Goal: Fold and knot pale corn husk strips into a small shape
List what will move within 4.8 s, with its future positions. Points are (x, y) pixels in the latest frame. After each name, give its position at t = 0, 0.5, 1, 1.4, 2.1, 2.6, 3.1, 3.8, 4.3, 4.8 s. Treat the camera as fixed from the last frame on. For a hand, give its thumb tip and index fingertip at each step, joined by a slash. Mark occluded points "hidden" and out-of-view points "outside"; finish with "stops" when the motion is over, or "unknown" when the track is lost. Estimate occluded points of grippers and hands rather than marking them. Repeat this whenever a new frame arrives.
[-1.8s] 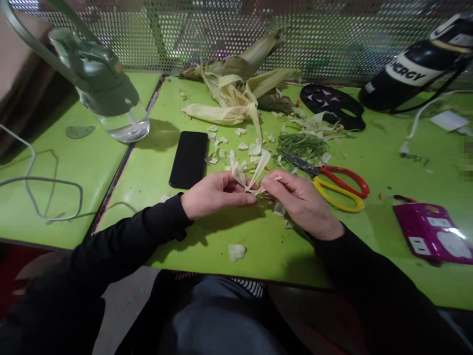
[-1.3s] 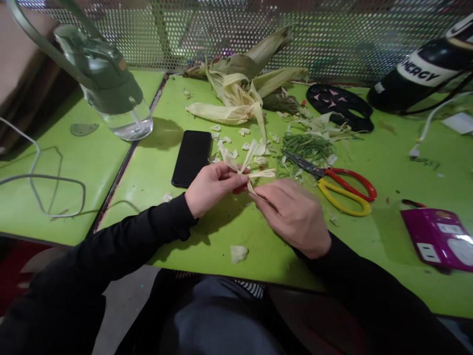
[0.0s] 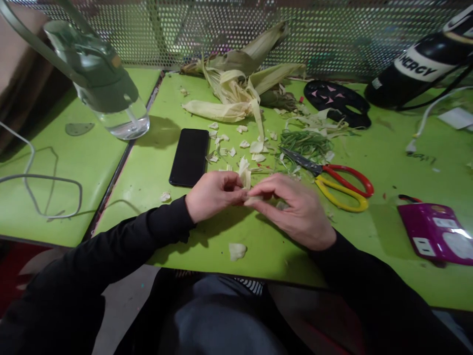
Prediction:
pale knotted corn husk strips: (246, 183) (246, 185) (255, 182) (261, 181) (259, 180) (258, 192) (257, 181) (253, 185) (255, 183) (251, 183)
left hand: (253, 196)/(240, 197) (260, 202)/(252, 197) (262, 195)/(256, 192) (265, 202)/(258, 186) (262, 186)/(255, 181) (256, 189)/(254, 191) unknown
right hand: (250, 198)/(251, 197) (255, 188)/(246, 185) (261, 182)/(258, 180) (268, 181)/(270, 179) (266, 185)/(265, 178) (262, 195)/(257, 194) (255, 186)/(257, 186) (251, 192)/(256, 166) (260, 183)/(262, 178) (254, 186)/(252, 177)

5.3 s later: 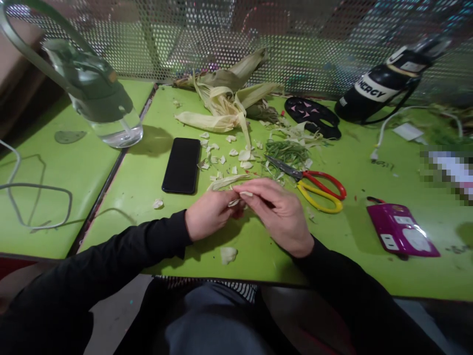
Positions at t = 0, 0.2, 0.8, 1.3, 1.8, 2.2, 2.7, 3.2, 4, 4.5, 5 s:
pale knotted corn husk strips: (236, 199) (241, 195) (236, 195) (237, 194) (239, 193) (239, 195) (239, 194) (239, 194) (241, 181) (243, 182) (240, 195)
left hand: (241, 202)/(240, 213) (245, 195)/(245, 206) (240, 193)/(244, 200) (239, 195)/(245, 199) (243, 201)/(244, 200) (243, 203)/(248, 204) (242, 201)/(248, 203) (243, 203)/(249, 202) (245, 186)/(244, 190) (241, 186)/(243, 182) (256, 208)/(245, 202)
right hand: (245, 192)/(233, 188) (253, 182)/(243, 185) (239, 196)/(237, 195) (245, 194)/(239, 194) (246, 192)/(244, 195) (247, 195)/(244, 199) (248, 195)/(243, 196) (246, 196)/(242, 197) (241, 199)/(237, 196) (249, 188)/(247, 181) (244, 184)/(241, 189)

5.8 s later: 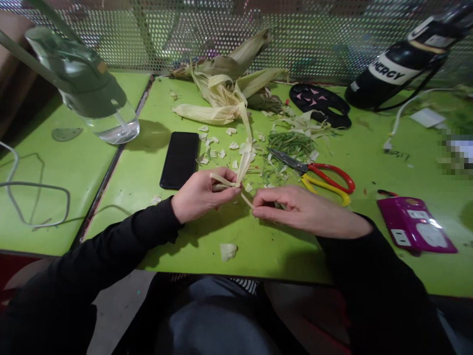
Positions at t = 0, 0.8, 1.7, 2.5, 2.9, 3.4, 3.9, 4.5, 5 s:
pale knotted corn husk strips: (239, 185) (246, 201) (243, 187) (246, 197) (242, 181) (247, 187) (239, 181) (238, 179) (254, 203)
left hand: (241, 190)/(235, 188) (252, 206)/(247, 206) (246, 184)/(249, 184) (254, 197)/(250, 205) (242, 186)/(243, 179) (245, 191)/(244, 192) (246, 185)/(242, 184) (237, 183)/(244, 185) (253, 207)/(255, 216)
right hand: (250, 209)/(261, 218) (246, 186)/(241, 188) (251, 178)/(252, 181) (249, 178)/(255, 182) (263, 175)/(265, 167) (251, 199)/(243, 199) (244, 189)/(248, 189) (252, 187)/(250, 191) (258, 178)/(264, 192)

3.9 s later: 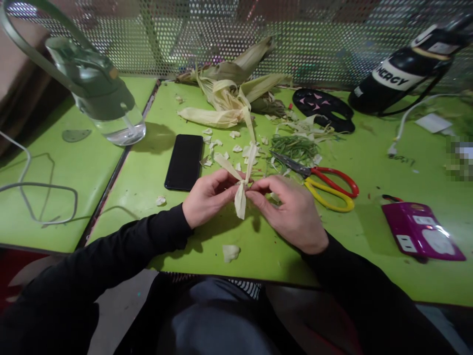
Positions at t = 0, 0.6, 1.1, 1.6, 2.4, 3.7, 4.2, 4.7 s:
pale knotted corn husk strips: (243, 183) (242, 181) (258, 205) (246, 185) (247, 186) (246, 186) (244, 182) (242, 179)
left hand: (250, 187)/(245, 186) (240, 185)/(247, 187) (257, 209)/(258, 218) (254, 192)/(247, 194) (247, 192)/(247, 188) (254, 193)/(246, 191) (252, 186)/(247, 194) (251, 180)/(242, 194)
right hand: (247, 191)/(252, 191) (255, 189)/(253, 193) (262, 181)/(268, 194) (266, 177)/(264, 175) (251, 193)/(254, 204) (243, 203)/(244, 213) (252, 183)/(247, 180) (251, 184)/(248, 189)

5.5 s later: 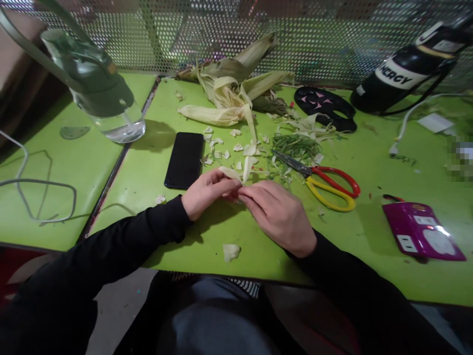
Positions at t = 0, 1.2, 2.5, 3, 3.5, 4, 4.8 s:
left hand: (244, 182)/(238, 183) (243, 189)/(246, 185) (254, 206)/(250, 197) (253, 187)/(246, 185) (251, 195)/(242, 193) (254, 198)/(249, 195) (251, 185)/(243, 185)
right hand: (242, 197)/(237, 194) (245, 191)/(245, 190) (250, 188)/(249, 185) (248, 185)/(249, 180) (244, 195)/(234, 189) (246, 191)/(242, 187) (252, 189)/(255, 177)

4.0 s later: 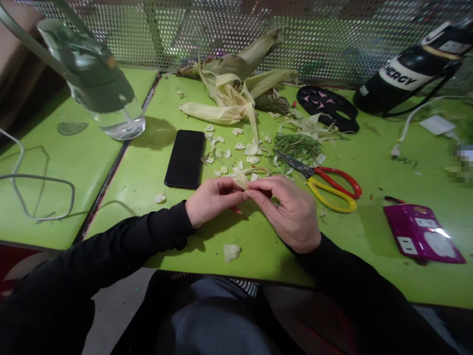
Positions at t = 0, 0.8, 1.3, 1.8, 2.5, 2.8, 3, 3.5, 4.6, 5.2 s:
left hand: (256, 198)/(251, 195) (254, 185)/(246, 185) (250, 183)/(246, 181) (247, 191)/(247, 183) (262, 195)/(250, 189) (255, 185)/(245, 190) (253, 185)/(243, 188) (251, 185)/(241, 187) (258, 188)/(246, 186) (257, 192)/(246, 186)
right hand: (249, 191)/(244, 187) (255, 189)/(258, 177) (253, 191)/(243, 188) (256, 191)/(246, 189) (251, 187)/(254, 180) (254, 185)/(253, 180) (254, 184)/(253, 181) (254, 185)/(249, 182) (256, 183)/(259, 175) (252, 186)/(252, 180)

